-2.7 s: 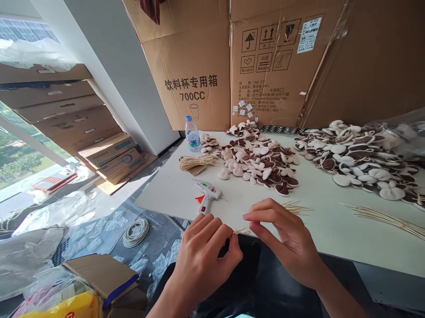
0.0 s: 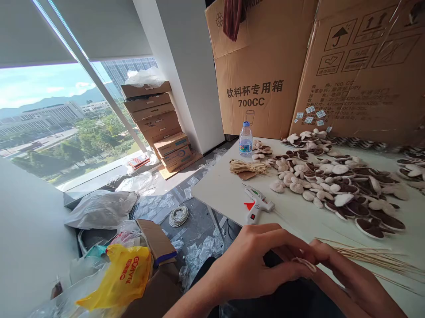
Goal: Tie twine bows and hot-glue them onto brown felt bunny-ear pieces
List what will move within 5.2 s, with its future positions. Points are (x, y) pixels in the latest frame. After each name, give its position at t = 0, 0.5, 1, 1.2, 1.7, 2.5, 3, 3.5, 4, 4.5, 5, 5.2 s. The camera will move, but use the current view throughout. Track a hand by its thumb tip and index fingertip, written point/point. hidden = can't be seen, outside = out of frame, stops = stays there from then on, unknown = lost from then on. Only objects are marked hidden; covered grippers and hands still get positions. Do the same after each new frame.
beige twine bow: (304, 262) (308, 260) (299, 246) (299, 246) (299, 255) (265, 234) (265, 233) (248, 218) (246, 211) hidden hidden hidden
brown felt bunny-ear piece: hidden hidden hidden hidden hidden hidden (281, 176) (269, 211) (258, 202) (241, 205) (247, 207) (248, 205)
left hand: (324, 284)/(317, 257) (309, 267)/(308, 268) (311, 247)/(294, 247) (314, 247)/(296, 248) (329, 275)/(281, 269) (278, 237)/(244, 250) (272, 241)/(248, 252) (265, 220)/(261, 239) (258, 214)/(258, 234) (241, 205)/(242, 223) (249, 207)/(248, 223) (248, 204)/(248, 221)

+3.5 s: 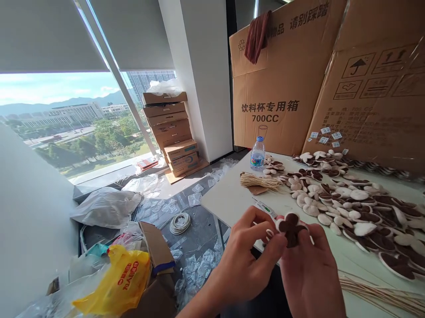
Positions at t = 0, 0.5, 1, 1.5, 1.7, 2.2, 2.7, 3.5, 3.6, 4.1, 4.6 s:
beige twine bow: (269, 234) (266, 227) hidden hidden hidden hidden hidden hidden hidden (247, 208) (243, 207)
brown felt bunny-ear piece: (291, 229) (278, 218) (256, 220) (261, 222) (262, 220) (262, 225) (275, 233) (274, 228) (265, 220) (253, 205) (247, 201)
white hot glue gun: (265, 210) (265, 210) (265, 210) (270, 214) (266, 211) (264, 209) (282, 213) (305, 232) (306, 233) (310, 236) (295, 239)
left hand: (288, 238)/(283, 258) (279, 231)/(279, 252) (256, 219)/(256, 238) (263, 222)/(262, 239) (263, 219)/(261, 237) (259, 222)/(260, 242) (272, 233)/(271, 254) (276, 225)/(273, 251) (268, 218)/(270, 242) (256, 210)/(260, 229) (249, 208)/(252, 226)
right hand: (302, 227)/(298, 232) (279, 226)/(282, 233) (261, 234)/(267, 245) (262, 229)/(263, 227) (264, 228)/(265, 223) (265, 223)/(262, 219) (276, 224)/(276, 223) (281, 231)/(278, 225) (281, 231)/(278, 230) (286, 230)/(275, 236) (273, 235)/(263, 253)

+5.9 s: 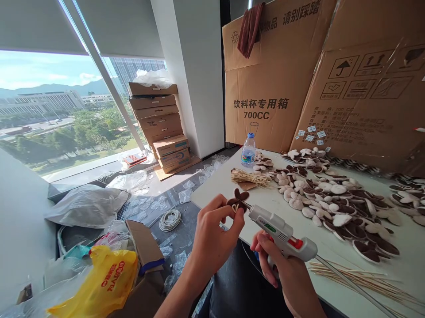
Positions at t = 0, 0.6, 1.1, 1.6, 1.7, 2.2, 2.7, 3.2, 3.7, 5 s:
beige twine bow: (235, 208) (235, 208) (235, 208) (235, 208) (235, 208) (234, 209) (232, 209) (267, 235) (258, 227) (257, 223)
brown felt bunny-ear piece: (239, 201) (238, 201) (239, 201) (240, 201) (239, 201) (239, 201) (238, 200) (275, 230) (279, 225) (274, 219)
white hot glue gun: (280, 234) (280, 234) (281, 235) (281, 235) (281, 235) (281, 234) (292, 235) (315, 237) (319, 234) (312, 229)
left hand: (239, 210)/(242, 229) (239, 209)/(243, 228) (239, 209)/(244, 229) (240, 208)/(246, 228) (239, 209)/(245, 228) (239, 209)/(245, 228) (239, 209)/(247, 230) (271, 241)/(267, 268) (267, 230)/(270, 249) (265, 227)/(263, 225)
right hand: (257, 230)/(256, 252) (257, 232)/(258, 254) (256, 231)/(258, 255) (256, 231)/(259, 255) (257, 231)/(259, 255) (258, 230)/(258, 256) (265, 230)/(258, 243) (279, 233)/(278, 239) (280, 225)/(281, 240) (280, 219)/(276, 223)

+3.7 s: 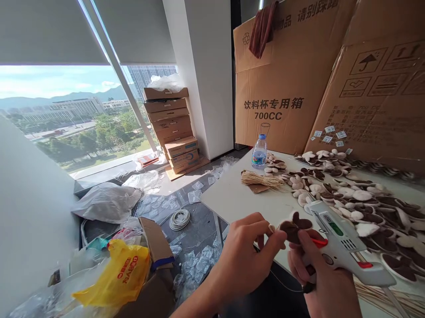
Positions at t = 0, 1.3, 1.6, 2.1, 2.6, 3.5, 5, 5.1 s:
beige twine bow: (272, 230) (271, 224) (282, 237) (286, 227) (281, 227) (276, 224) (279, 226) (280, 226)
brown felt bunny-ear piece: (294, 229) (288, 222) (289, 223) (282, 224) (278, 227) (275, 227) (277, 231) (278, 231)
white hot glue gun: (340, 241) (333, 236) (335, 237) (330, 239) (325, 239) (317, 238) stops
left hand: (282, 233)/(284, 253) (279, 230)/(278, 228) (285, 237)/(297, 238) (282, 229)/(282, 231) (277, 222)/(281, 227) (270, 220)/(274, 226) (275, 227)/(281, 231) (274, 227)/(280, 231)
right hand: (296, 228)/(296, 244) (295, 222)/(290, 226) (295, 223)/(291, 226) (289, 225)/(285, 229) (284, 224)/(280, 233) (281, 227)/(276, 229) (282, 232)/(277, 237) (284, 231)/(279, 237)

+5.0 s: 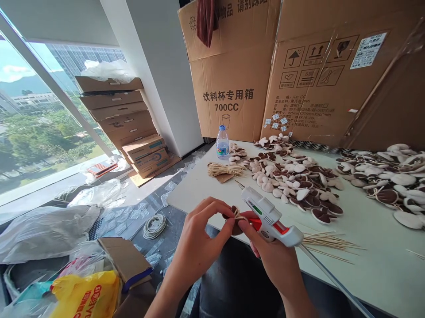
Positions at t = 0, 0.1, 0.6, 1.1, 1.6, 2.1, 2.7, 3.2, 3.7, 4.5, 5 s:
beige twine bow: (237, 216) (237, 215) (238, 218) (238, 220) (239, 225) (242, 225) (242, 228) (247, 226) (249, 229) (249, 224) (244, 223)
brown felt bunny-ear piece: (236, 221) (236, 221) (238, 225) (238, 228) (242, 231) (245, 230) (246, 232) (249, 232) (250, 232) (250, 229) (247, 225)
white hot glue gun: (268, 218) (268, 218) (271, 218) (273, 221) (280, 216) (284, 216) (288, 221) (294, 220) (296, 221) (293, 219) (290, 223)
left hand: (232, 219)/(236, 222) (231, 218)/(236, 221) (234, 218)/(237, 224) (240, 221)/(236, 220) (246, 230)/(242, 228) (248, 230)/(245, 228) (247, 233)/(245, 238) (250, 230)/(249, 236) (252, 232)/(253, 230) (236, 230)/(247, 229) (238, 231)/(244, 227)
right hand: (240, 220)/(239, 225) (241, 219)/(240, 225) (245, 215)/(242, 227) (244, 219)/(239, 225) (248, 214)/(247, 213) (251, 212)/(250, 213) (250, 216)/(255, 213) (258, 213)/(257, 213) stops

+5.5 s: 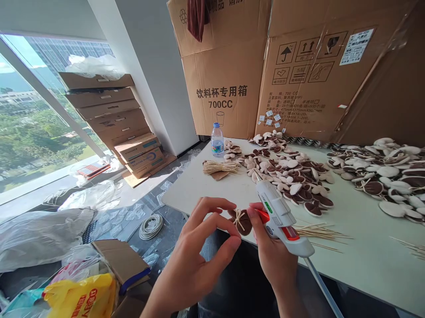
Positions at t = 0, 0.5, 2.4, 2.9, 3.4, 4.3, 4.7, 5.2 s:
white hot glue gun: (280, 219) (283, 218) hidden hidden (279, 230) (290, 223) stops
left hand: (231, 234)/(237, 240) (222, 221)/(224, 233) (232, 218)/(236, 225) (226, 222)/(231, 232) (228, 221)/(231, 231) (234, 214)/(232, 214) (241, 222)/(238, 233) (238, 222)/(241, 233)

